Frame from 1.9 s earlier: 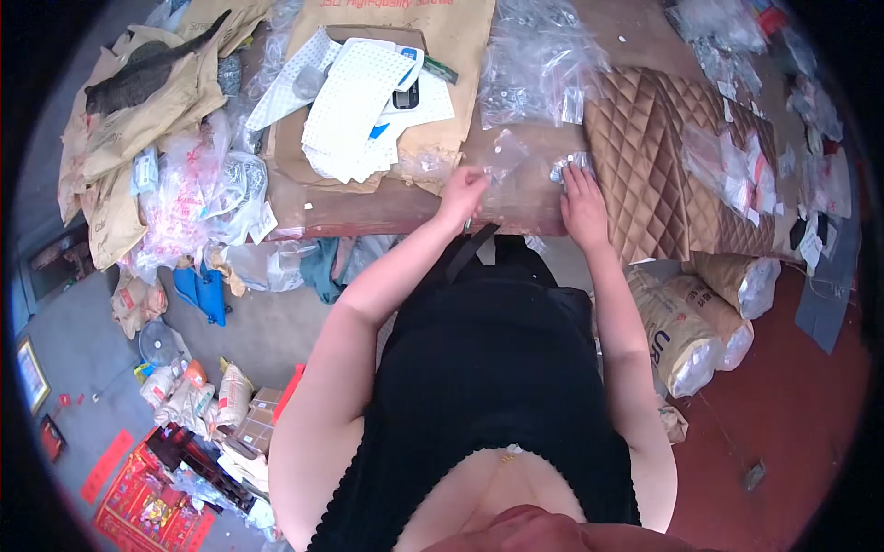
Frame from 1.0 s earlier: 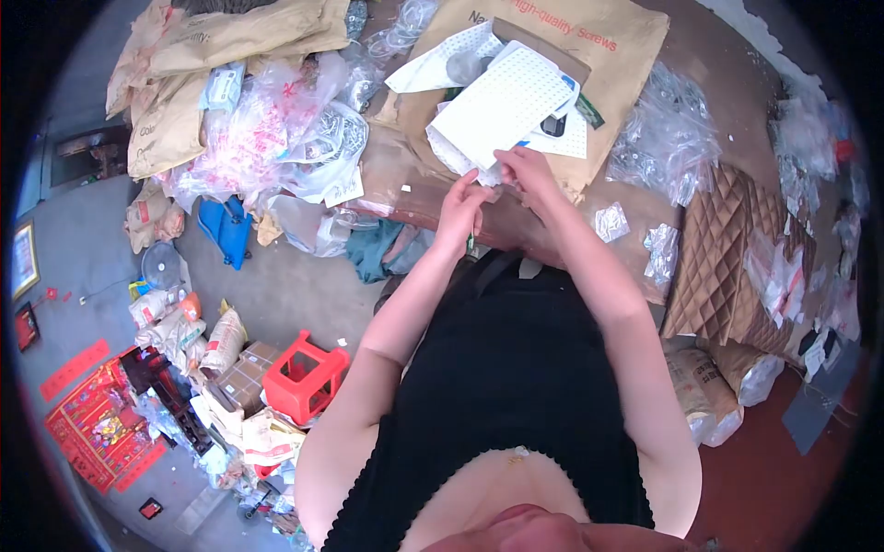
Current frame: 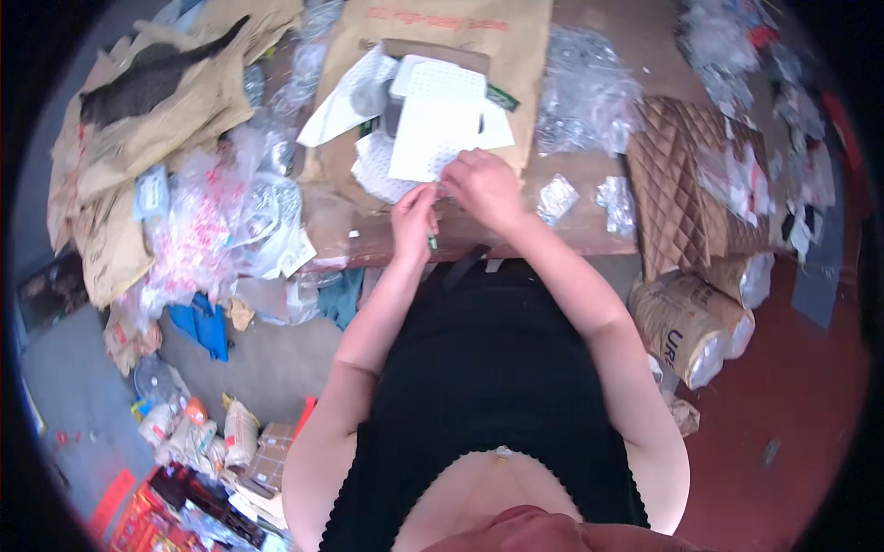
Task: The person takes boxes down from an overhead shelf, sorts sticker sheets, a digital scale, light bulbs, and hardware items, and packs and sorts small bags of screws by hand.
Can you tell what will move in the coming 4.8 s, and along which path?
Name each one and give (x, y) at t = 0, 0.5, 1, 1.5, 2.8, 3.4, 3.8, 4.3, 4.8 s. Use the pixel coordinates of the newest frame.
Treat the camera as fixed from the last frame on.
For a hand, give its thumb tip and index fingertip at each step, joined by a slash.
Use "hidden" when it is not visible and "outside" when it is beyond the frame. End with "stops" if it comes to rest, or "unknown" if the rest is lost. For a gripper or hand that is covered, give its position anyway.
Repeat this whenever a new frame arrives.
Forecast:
white sticker sheet with blue-printed back: (438, 121) (432, 117) (432, 117) (432, 117) (432, 117) (432, 117) (432, 117) (432, 117) (400, 116)
curled white sticker sheet: (341, 101) (341, 101) (341, 101) (341, 101) (341, 101) (384, 113) (379, 126) (379, 126) (339, 144)
green printed label card: (432, 240) (420, 247) (436, 257) (437, 264) (562, 249) (521, 200) (410, 168) (410, 168) (400, 174)
shallow cardboard box of sticker sheets and scale: (425, 117) (425, 117) (425, 117) (425, 117) (425, 117) (425, 117) (425, 117) (425, 117) (404, 139)
left hand: (431, 188)/(436, 183) (417, 194)/(414, 187) (444, 207)/(442, 196) (445, 212)/(441, 201) (359, 143)/(322, 118) (374, 164)/(354, 149) (348, 179)/(335, 161) (345, 195)/(345, 172) (350, 215)/(346, 176)
right hand: (452, 183)/(455, 176) (562, 186)/(560, 186) (558, 190)/(560, 190) (556, 188)/(560, 187) (582, 246)/(588, 243) (546, 197)/(548, 195) (494, 161)/(505, 136) (504, 133)/(523, 115) (467, 109)/(467, 106)

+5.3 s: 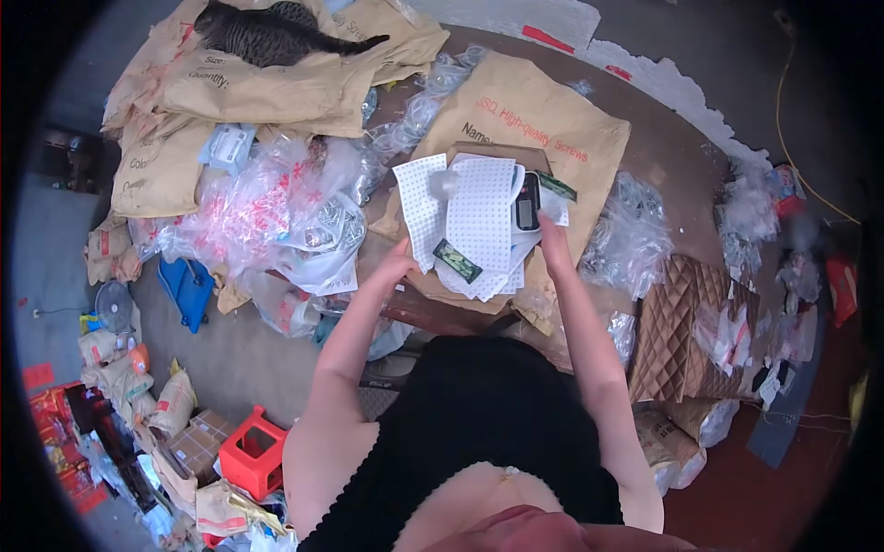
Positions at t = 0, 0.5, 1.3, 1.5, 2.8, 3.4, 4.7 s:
white sticker sheet with blue-printed back: (481, 213) (494, 219) (505, 222) (518, 221) (497, 237) hidden (543, 183)
curled white sticker sheet: (421, 207) (433, 205) (468, 195) (468, 195) (394, 241) hidden (494, 142)
green printed label card: (457, 261) (468, 267) (482, 271) (484, 281) hidden hidden hidden
shallow cardboard box of sticker sheets and scale: (478, 228) (485, 229) (504, 231) (504, 231) (475, 233) hidden (541, 180)
left hand: (418, 268)/(421, 237) (428, 261)/(430, 234) (459, 260)/(464, 227) (459, 276)/(471, 265) (400, 307)/(403, 264) unknown
right hand: (541, 215)/(537, 210) (550, 246)/(545, 236) (521, 254)/(525, 250) (533, 250)/(535, 248) (532, 235)/(513, 228) unknown

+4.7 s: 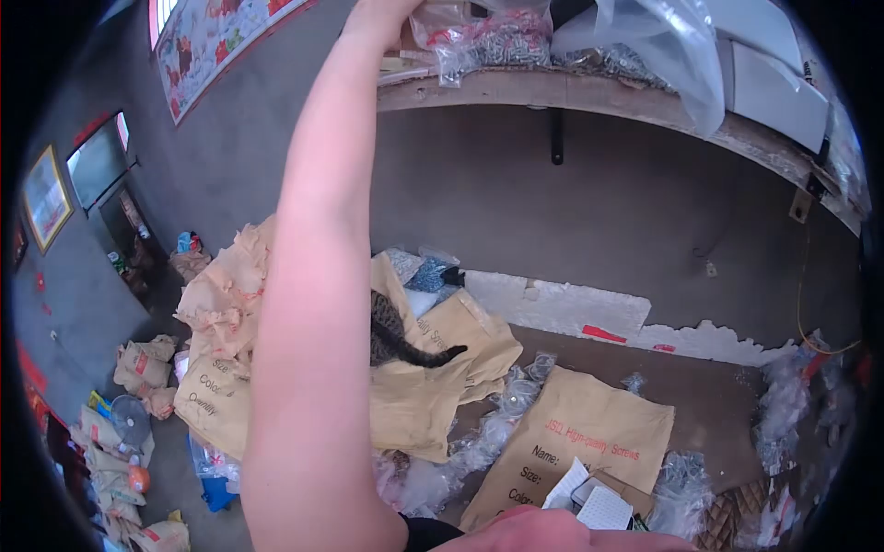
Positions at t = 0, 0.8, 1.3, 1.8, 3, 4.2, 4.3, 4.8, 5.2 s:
white sticker sheet with blue-printed back: (605, 509) (603, 511) (598, 522) (595, 534) outside stops
curled white sticker sheet: (568, 484) (572, 491) (564, 509) (551, 532) hidden hidden hidden hidden hidden
shallow cardboard box of sticker sheets and scale: (602, 502) (600, 505) (590, 512) (587, 540) (618, 511) stops
open cardboard box of light bulbs: (405, 44) (315, 34) (212, 135) (433, 496) outside outside stops
large clear bag of screws with red print: hidden hidden (191, 110) (408, 487) outside (558, 545) stops
translucent plastic bulb cover: hidden hidden hidden hidden outside (406, 544) outside outside hidden
clear cylindrical container with red label: hidden hidden hidden (458, 513) outside outside outside outside outside
small white light bulb: hidden hidden hidden (422, 540) outside outside outside outside outside
left hand: (413, 22)/(426, 1) (284, 50)/(294, 13) (201, 179)/(191, 152) outside/(405, 548) outside outside outside outside outside/(498, 543)
right hand: (642, 461)/(637, 450) (612, 426)/(606, 416) (585, 410)/(578, 401) (605, 543)/(601, 538) outside outside/(568, 534) outside/(564, 534) outside/(564, 533) outside/(569, 534)

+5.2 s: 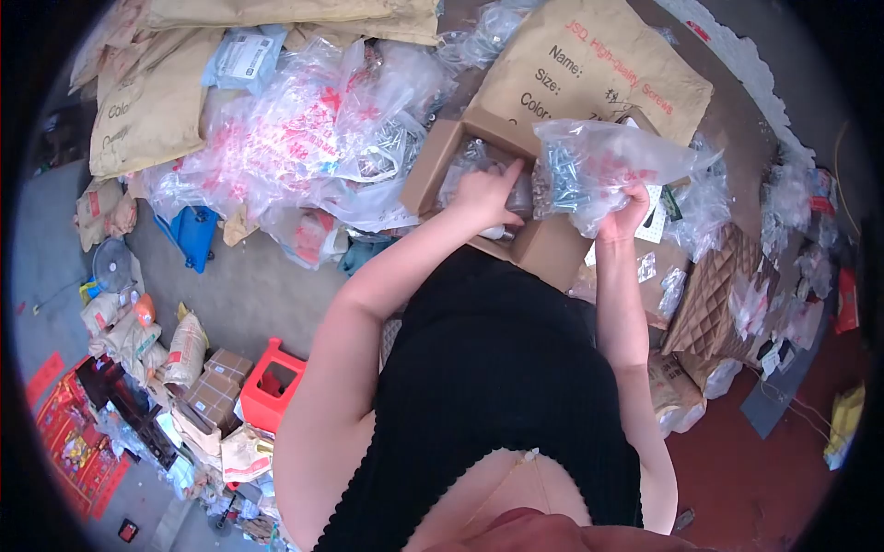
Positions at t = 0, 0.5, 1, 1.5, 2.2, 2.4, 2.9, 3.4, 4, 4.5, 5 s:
translucent plastic bulb cover: hidden hidden hidden hidden hidden hidden hidden (478, 151) (466, 177) (475, 173) (468, 135)
clear cylindrical container with red label: (517, 196) (495, 212) (514, 197) (517, 202) (516, 221) (513, 226) (509, 226) hidden hidden hidden hidden
left hand: (513, 225)/(518, 163) (482, 225)/(491, 177) (480, 226)/(485, 181) (522, 204)/(523, 167) (511, 241)/(520, 194) (490, 211)/(501, 181) (512, 223)/(523, 183) (464, 183)/(462, 173) (458, 203)/(463, 197) (467, 202)/(469, 196) (466, 164)/(458, 158)
right hand: (627, 192)/(619, 159) (626, 189)/(620, 156) (625, 189)/(620, 163) (623, 190)/(616, 163) (623, 189)/(610, 156) (624, 189)/(610, 157) (622, 191)/(611, 158) (623, 189)/(612, 153) (622, 189)/(610, 156) (618, 189)/(607, 158) (613, 187)/(599, 154)

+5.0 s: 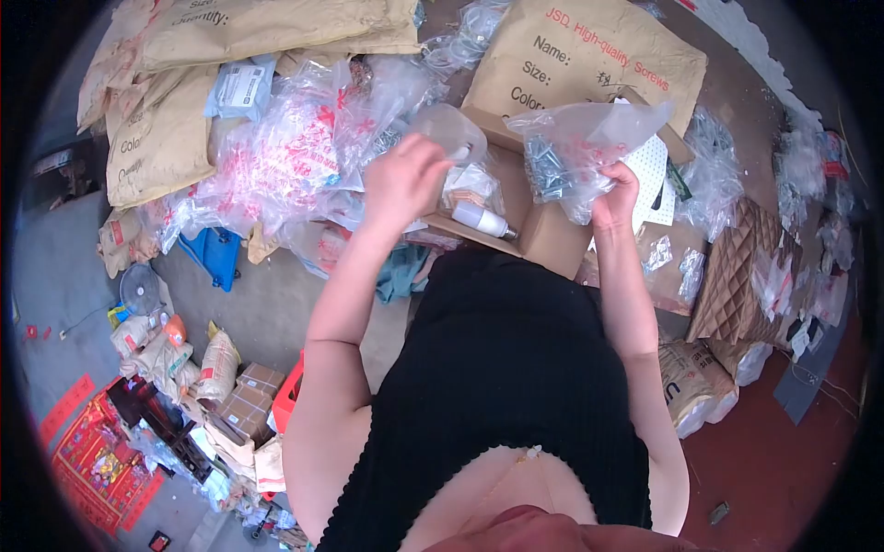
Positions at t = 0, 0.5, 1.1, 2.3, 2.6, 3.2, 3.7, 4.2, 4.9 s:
open cardboard box of light bulbs: (490, 185) (490, 185) (490, 185) (495, 189) (502, 185) (424, 31) (341, 29) (341, 18) hidden
large clear bag of screws with red print: (576, 150) (544, 158) (471, 175) (493, 185) (499, 183) (374, 7) outside outside hidden
translucent plastic bulb cover: (449, 135) (432, 151) hidden hidden hidden hidden hidden hidden hidden
clear cylindrical container with red label: hidden hidden hidden hidden hidden hidden (243, 54) (254, 36) hidden
small white light bulb: (481, 218) (481, 218) hidden hidden hidden (354, 132) (267, 124) (224, 131) hidden
left hand: (450, 163)/(441, 158) (435, 187)/(431, 181) (471, 230)/(472, 209) (436, 214)/(406, 194) (446, 213)/(428, 200) (279, 161)/(300, 117) (284, 95)/(320, 45) (231, 50)/outside (399, 106)/(428, 94)
right hand: (606, 169)/(590, 138) (574, 175)/(558, 146) (512, 191)/(500, 171) (565, 223)/(569, 212) (551, 220)/(560, 208) (591, 147)/(578, 83) (452, 155)/(515, 21) (486, 173)/(470, 110) unknown

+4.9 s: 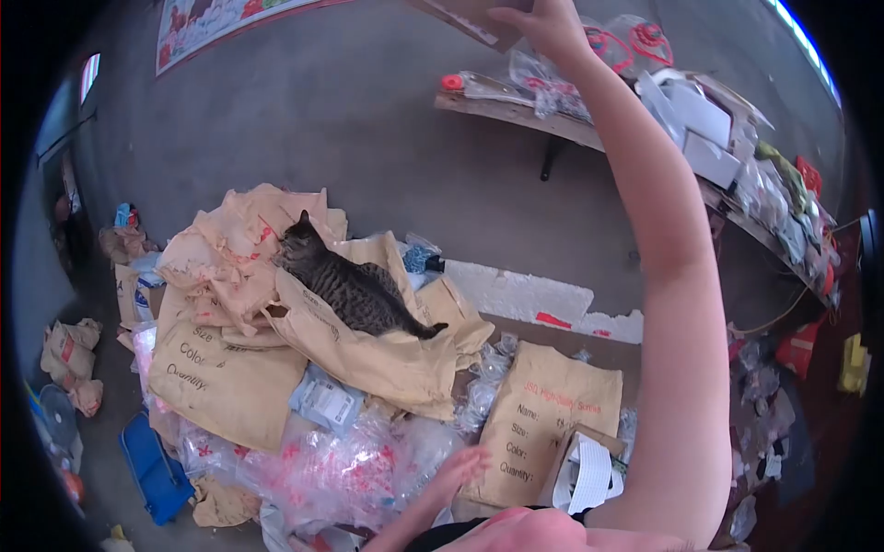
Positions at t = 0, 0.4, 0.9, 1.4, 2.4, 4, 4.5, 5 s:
open cardboard box of light bulbs: (477, 17) (484, 49) hidden hidden hidden (496, 64) stops
left hand: (476, 457)/(484, 451) (458, 459)/(463, 452) (453, 485)/(456, 477) (484, 514)/(479, 506) (530, 505)/(532, 488) unknown
right hand: (493, 18)/outside (497, 52)/(507, 25) (544, 248)/(532, 240) (598, 520)/(607, 512) (598, 500)/(609, 491) unknown

